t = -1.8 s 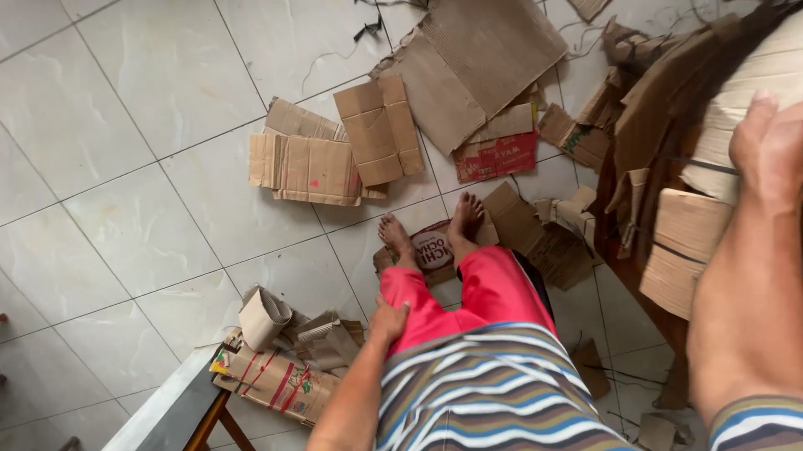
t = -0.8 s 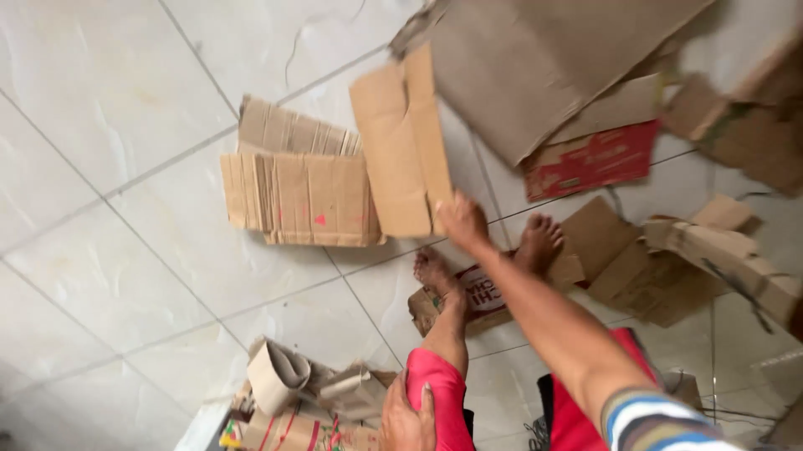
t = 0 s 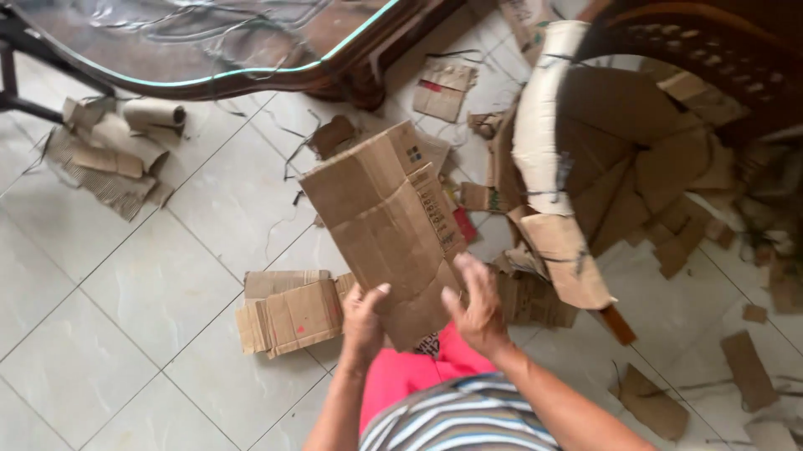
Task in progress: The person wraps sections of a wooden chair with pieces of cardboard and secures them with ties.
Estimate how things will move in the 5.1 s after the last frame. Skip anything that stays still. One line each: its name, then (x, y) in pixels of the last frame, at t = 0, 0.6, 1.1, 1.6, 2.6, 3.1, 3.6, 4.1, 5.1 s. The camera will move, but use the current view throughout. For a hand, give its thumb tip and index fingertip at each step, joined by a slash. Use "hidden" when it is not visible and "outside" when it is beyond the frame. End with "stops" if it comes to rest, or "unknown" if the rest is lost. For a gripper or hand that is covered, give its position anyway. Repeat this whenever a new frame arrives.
folded cardboard piece with printed text and blue squares: (384, 233) (423, 167) (498, 81) (533, 35) (497, 75) (446, 106) (470, 114) (466, 65) (526, 87)
left hand: (385, 289)/(383, 277) (374, 209)/(374, 180) (425, 130)/(398, 114) (512, 126)/(459, 69) (487, 155)/(469, 97) (429, 153)/(430, 137) (398, 135)/(399, 128) (451, 84)/(458, 91) (520, 36)/(526, 69)
right hand: (448, 292)/(456, 261) (484, 223)/(491, 204) (525, 179)/(528, 168) (539, 129)/(527, 126) (505, 169)/(493, 158) (427, 196)/(436, 158) (520, 157)/(541, 157) (464, 164)/(484, 120) (539, 121)/(517, 127)

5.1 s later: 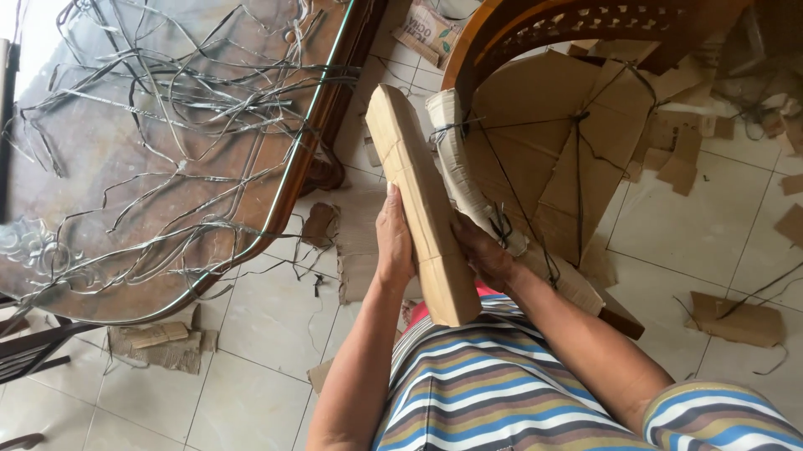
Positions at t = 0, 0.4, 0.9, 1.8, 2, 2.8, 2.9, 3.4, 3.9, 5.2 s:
folded cardboard piece with printed text and blue squares: (422, 204) (421, 204) (415, 197) (428, 222) (424, 222) (454, 181) (449, 192) (415, 217) (451, 274) (430, 258)
left hand: (393, 178)/(414, 190) (378, 183)/(406, 205) (396, 193)/(388, 180) (411, 210)/(404, 213) (401, 217)/(396, 214) (442, 213)/(422, 195) (434, 223)/(426, 209) (380, 281)/(379, 278) (406, 343)/(403, 338) outside
right hand: (448, 218)/(442, 208) (461, 220)/(460, 208) (460, 211)/(460, 187) (469, 238)/(483, 220) (461, 237)/(466, 215) (490, 202)/(496, 179) (482, 212)/(490, 188) (434, 266)/(438, 244) (439, 328)/(438, 316) (474, 377)/(475, 372)

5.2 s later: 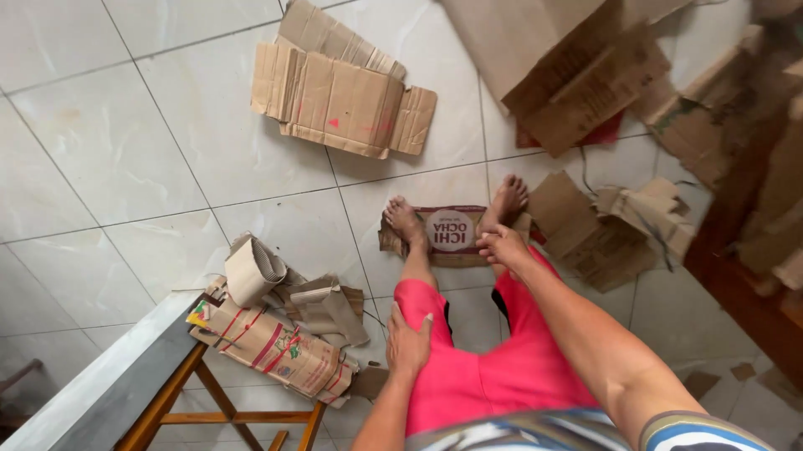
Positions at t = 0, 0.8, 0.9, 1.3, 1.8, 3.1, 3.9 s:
cardboard piece with red paint marks: (343, 103) (329, 89) (344, 87) (458, 242) outside outside hidden
left hand: (428, 317)/(394, 305) (390, 297)/(376, 286) (393, 288)/(379, 285) (422, 262)/(442, 258) (485, 235)/(474, 223) outside outside
right hand: (483, 235)/(482, 230) (401, 147)/(404, 143) (410, 168)/(409, 167) (475, 336)/(466, 329) (712, 440)/(654, 381) outside outside

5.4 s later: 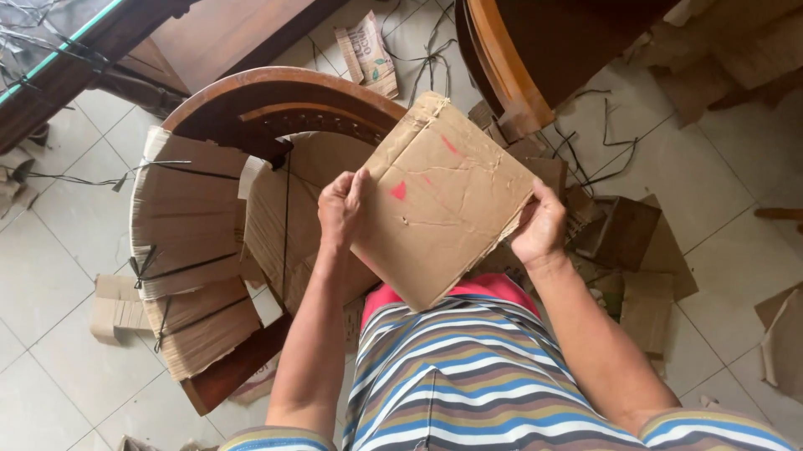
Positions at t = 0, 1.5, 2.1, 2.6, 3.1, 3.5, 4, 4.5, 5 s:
cardboard piece with red paint marks: (439, 200) (398, 143) (380, 149) (402, 172) (402, 168) (415, 173) (422, 160) (414, 160) (415, 161)
left hand: (365, 171)/(368, 182) (448, 136)/(440, 88) (404, 150)/(366, 143) (381, 151)/(378, 140) (362, 166)/(359, 158) (387, 151)/(380, 145) (412, 150)/(400, 163) (432, 158)/(433, 173) (411, 187)/(422, 208)
right hand: (535, 173)/(520, 165) (464, 145)/(467, 147) (437, 133)/(436, 129) (421, 109)/(411, 83) (467, 143)/(478, 96) (443, 146)/(457, 114) (441, 176)/(454, 141) (443, 168)/(454, 139) (442, 158)/(445, 130)

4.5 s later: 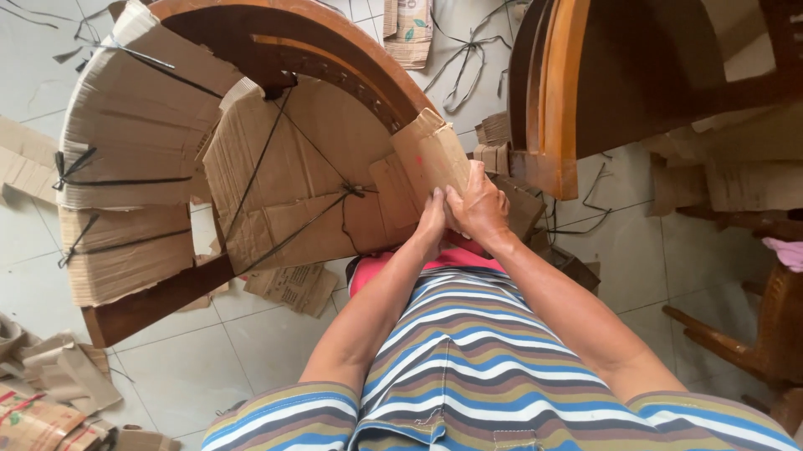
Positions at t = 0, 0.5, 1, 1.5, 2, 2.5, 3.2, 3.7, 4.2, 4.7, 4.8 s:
cardboard piece with red paint marks: (424, 169) (422, 165) (412, 157) (410, 165) (404, 167) (395, 170) (409, 152) (420, 143) stops
left hand: (444, 181)/(436, 187) (406, 187)/(405, 207) (315, 177)/(334, 190) (333, 173)/(369, 176) (324, 179)/(362, 171) (315, 175)/(344, 167) (394, 184)/(374, 198) (444, 158)/(424, 159) (435, 148)/(412, 142) (444, 148)/(408, 128) (443, 148)/(408, 127)
right hand: (449, 191)/(471, 166) (454, 184)/(468, 156) (466, 173)/(490, 152) (466, 175)/(485, 153) (464, 170)/(477, 151) (460, 165)/(472, 147) (436, 168)/(466, 127) (441, 179)/(458, 157) (437, 180)/(455, 160) (443, 179)/(460, 163) (444, 178)/(460, 162)

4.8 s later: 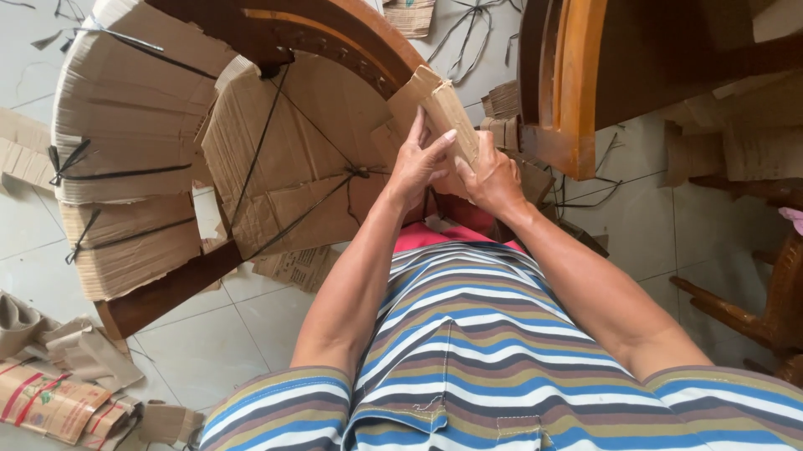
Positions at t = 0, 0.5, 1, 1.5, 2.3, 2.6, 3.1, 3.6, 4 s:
cardboard piece with red paint marks: (434, 123) (430, 106) (422, 117) (416, 112) (417, 96) (411, 91) (414, 80) (418, 47) (418, 38)
left hand: (458, 129)/(419, 105) (449, 111)/(415, 92) (441, 143)/(436, 141) (457, 113)/(425, 117) (480, 74)/(442, 106) (465, 68)/(421, 94) (468, 75)/(431, 97) (484, 30)/(445, 69) (478, 24)/(440, 60)
right hand: (458, 159)/(474, 142) (451, 145)/(465, 122) (451, 144)/(467, 115) (451, 142)/(467, 130) (449, 154)/(464, 113) (458, 127)/(470, 94) (451, 134)/(461, 103) (452, 114)/(461, 78) (455, 97)/(462, 72)

